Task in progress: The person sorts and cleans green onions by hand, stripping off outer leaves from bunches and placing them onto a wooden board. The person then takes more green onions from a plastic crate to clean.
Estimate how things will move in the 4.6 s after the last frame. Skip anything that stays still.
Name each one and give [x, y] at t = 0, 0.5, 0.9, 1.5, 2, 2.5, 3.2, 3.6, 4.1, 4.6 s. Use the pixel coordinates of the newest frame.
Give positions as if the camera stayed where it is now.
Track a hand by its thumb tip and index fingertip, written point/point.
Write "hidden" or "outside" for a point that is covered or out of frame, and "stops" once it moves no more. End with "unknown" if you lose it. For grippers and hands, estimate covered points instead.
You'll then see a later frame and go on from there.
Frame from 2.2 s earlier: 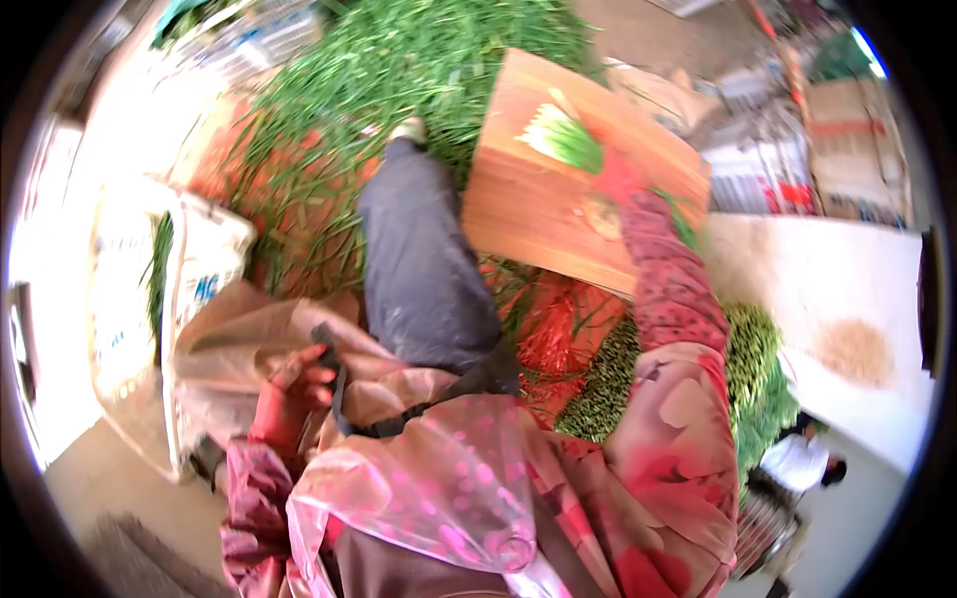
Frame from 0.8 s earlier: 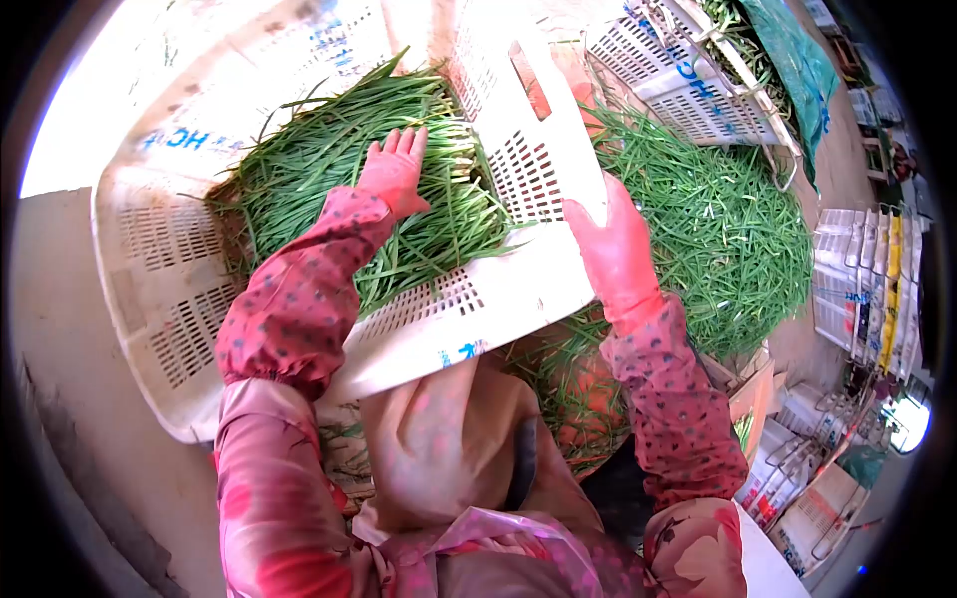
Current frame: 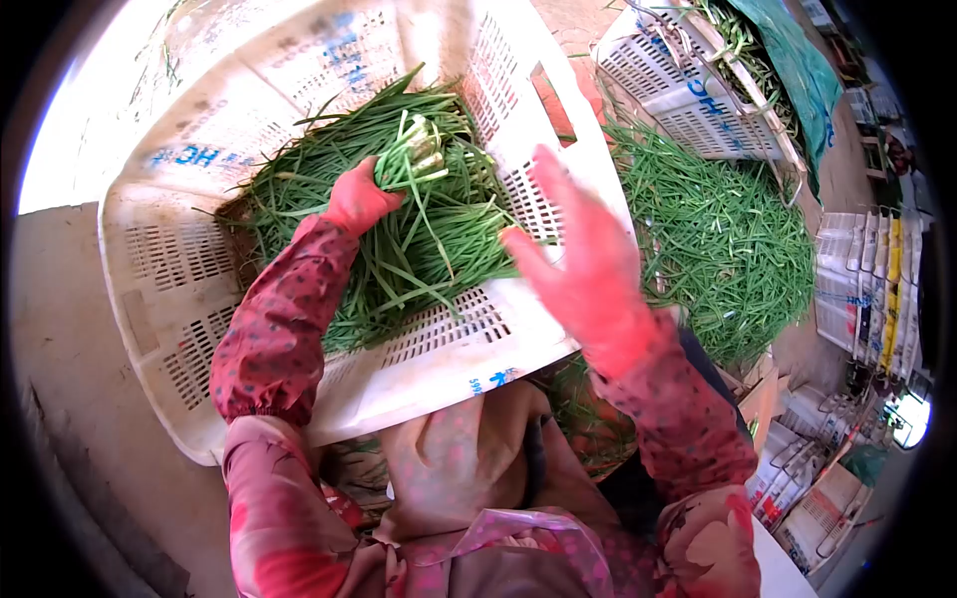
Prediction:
bunch of long green onions: [386, 176] [440, 248] [508, 470] [581, 453] [615, 394] [595, 385] [656, 365] [645, 449] [610, 514] [517, 525]
left hand: [403, 189]/[389, 163] [470, 271]/[440, 222] [575, 518]/[603, 447] [577, 483]/[605, 446] [600, 458]/[594, 415] [595, 398]/[598, 375] [642, 446]/[627, 437] [626, 443]/[646, 442] [575, 567]/[577, 560] outside/[479, 577]
right hand: [509, 240]/[550, 151] [418, 188]/[421, 155] [698, 365]/[737, 274] [692, 462]/[702, 416] [623, 415]/[612, 371] [629, 373]/[610, 364] [640, 374]/[649, 357] [647, 479]/[660, 460] [668, 461]/[713, 418] [645, 443]/[644, 411]

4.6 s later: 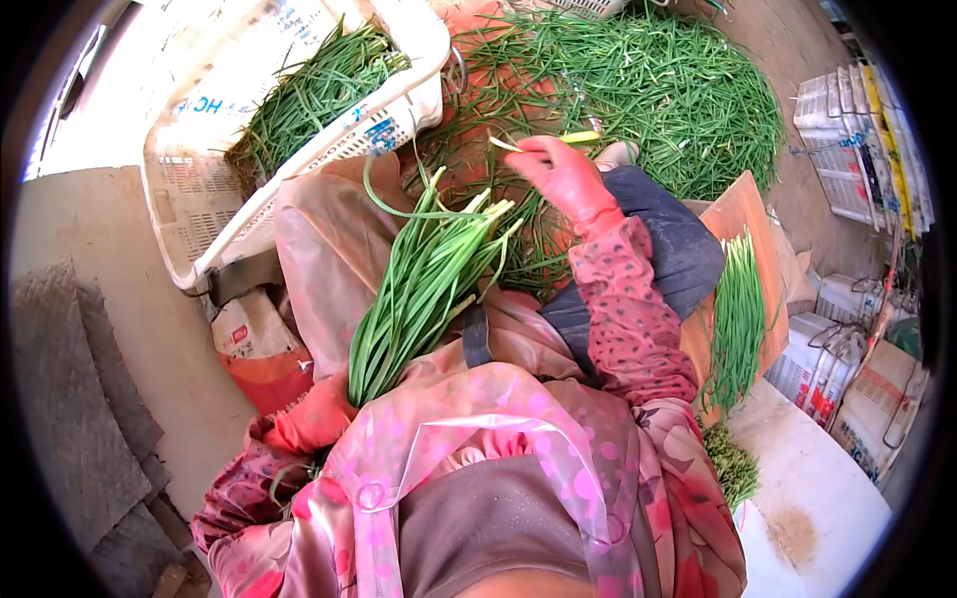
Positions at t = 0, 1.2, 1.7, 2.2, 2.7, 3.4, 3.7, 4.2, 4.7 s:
bunch of long green onions: [419, 292] [414, 295] [404, 282] [400, 292] [388, 309] [377, 322] [368, 334] [392, 315] [411, 294]
left hand: [387, 414]/[386, 367] [351, 396]/[359, 383] [371, 382]/[379, 364] [369, 394]/[382, 367] [367, 406]/[383, 370] [364, 401]/[383, 364] [354, 397]/[382, 362] [372, 403]/[388, 372] [365, 400]/[379, 375]
right hand: [513, 158]/[526, 153] [502, 193]/[467, 232] [499, 218]/[518, 229] [476, 233]/[484, 228] [448, 260]/[461, 260] [409, 297]/[369, 271] [394, 316]/[375, 299] [414, 134]/[396, 164] [589, 115]/[588, 132]

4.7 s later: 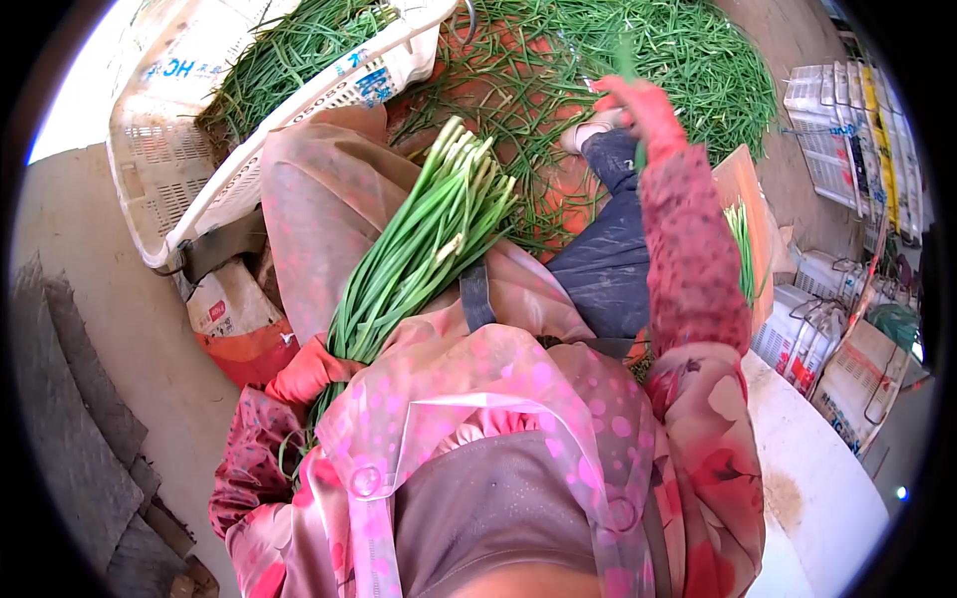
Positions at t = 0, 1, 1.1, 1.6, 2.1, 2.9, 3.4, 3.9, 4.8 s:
bunch of long green onions: [411, 254] [401, 267] [404, 258] [390, 261] [360, 284] [357, 304] [385, 270] [404, 258] [390, 256]
left hand: [366, 374]/[378, 344] [375, 378]/[386, 343] [371, 379]/[385, 343] [361, 363]/[373, 326] [344, 345]/[349, 335] [333, 308]/[356, 321] [356, 343]/[371, 319] [368, 354]/[380, 324] [356, 370]/[365, 348]
right hand: [605, 75]/[600, 92] [479, 196]/[476, 207] [500, 176]/[496, 187] [508, 201]/[500, 158] [405, 248]/[390, 229] [387, 268]/[363, 255] [481, 78]/[458, 87] [636, 53]/[625, 48] [555, 118]/[554, 123]

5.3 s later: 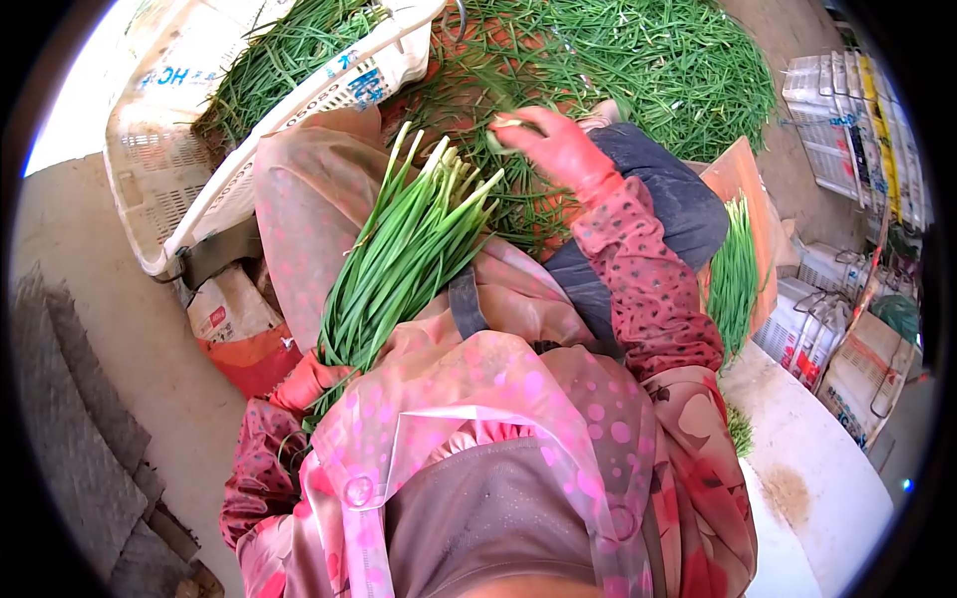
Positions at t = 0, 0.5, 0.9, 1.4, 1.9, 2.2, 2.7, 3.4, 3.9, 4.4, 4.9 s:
bunch of long green onions: [396, 254] [397, 261] [396, 260] [430, 189] [423, 232] [423, 235] [466, 238] [459, 244] [440, 242] [436, 236] [476, 253]
left hand: [356, 370]/[363, 348] [361, 372]/[370, 346] [359, 376]/[364, 342] [359, 303]/[357, 287] [348, 395]/[354, 343] [387, 232]/[350, 137] [473, 260]/[472, 231] [453, 261]/[460, 241] [413, 252]/[422, 241] [418, 254]/[426, 241] [447, 258]/[459, 253]
right hand: [505, 124]/[507, 125] [536, 159]/[543, 145] [549, 135]/[540, 136] [447, 178]/[427, 183] [453, 128]/[414, 132] [477, 127]/[420, 126] [613, 146]/[612, 114] [574, 156]/[592, 142] [638, 111]/[642, 106] [489, 184]/[492, 187] [475, 158]/[461, 150]

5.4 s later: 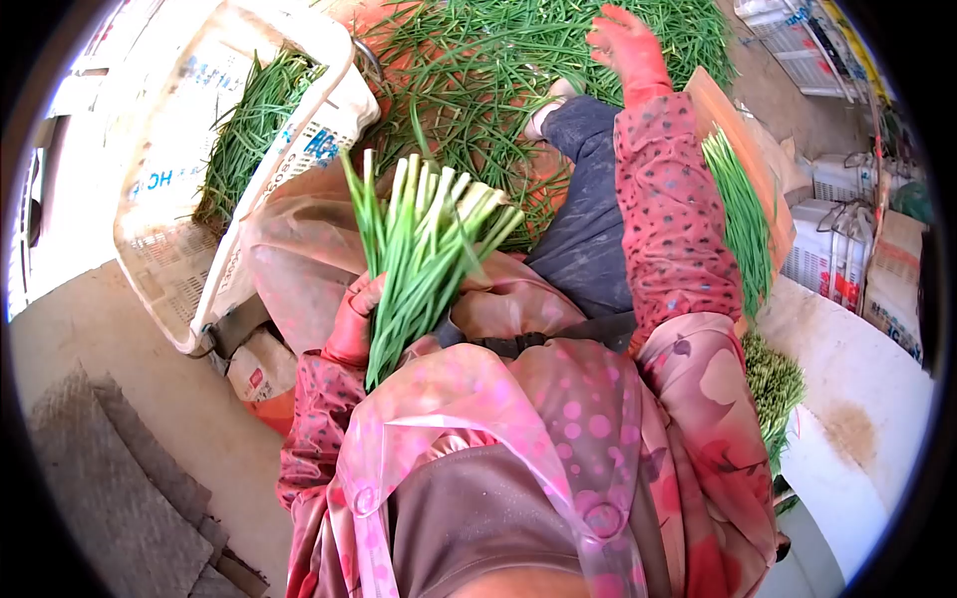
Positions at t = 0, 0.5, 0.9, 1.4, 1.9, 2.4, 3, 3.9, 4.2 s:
bunch of long green onions: [419, 269] [406, 261] [391, 288] [413, 280] [519, 53] [590, 144] [567, 87] [359, 230] [359, 247]
left hand: [383, 280]/[404, 268] [388, 269]/[401, 258] [372, 212]/[386, 202] [413, 207]/[433, 213] [298, 155]/[306, 129] [541, 142]/[563, 158] [505, 220]/[512, 220] [346, 362]/[363, 340] [345, 377]/[361, 357]
right hand: [600, 14]/[597, 9] [429, 153]/[419, 136] [400, 164]/[385, 158] [404, 167]/[404, 165] outside [449, 107]/[465, 114] [607, 185]/[561, 157] [649, 111]/[625, 102] [418, 186]/[423, 198]

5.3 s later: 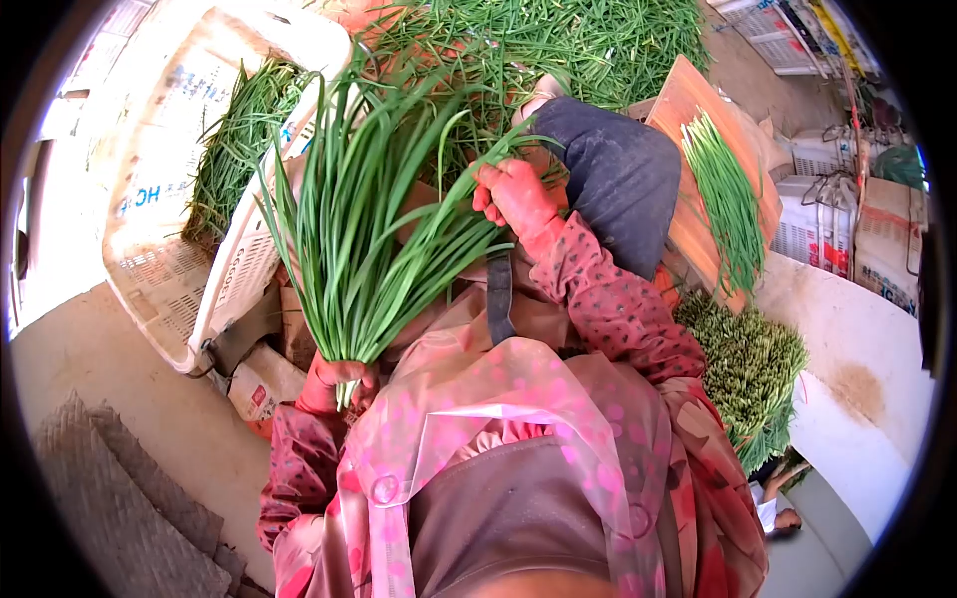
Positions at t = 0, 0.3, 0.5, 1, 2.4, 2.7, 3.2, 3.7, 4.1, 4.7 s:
bunch of long green onions: [366, 254] [339, 266] [339, 269] [327, 262] [624, 314] [640, 297] [559, 228] [598, 215] [538, 173] [529, 166]
left hand: [357, 373]/[369, 361] [330, 399]/[341, 393] [335, 404]/[345, 398] [332, 398]/[339, 381] [614, 254]/[655, 246] [608, 172]/[627, 165] [400, 142]/[478, 114] [460, 84]/[561, 67] [373, 88]/[456, 51] [346, 116]/[417, 66]
right hand: [475, 166]/[460, 190] [559, 117]/[549, 112] [501, 174]/[479, 135] [391, 168]/[369, 118] [655, 277]/[633, 263] [696, 353]/[683, 348] [736, 278]/[735, 273] [739, 257]/[742, 247] [737, 261]/[732, 251] [665, 263]/[654, 272]

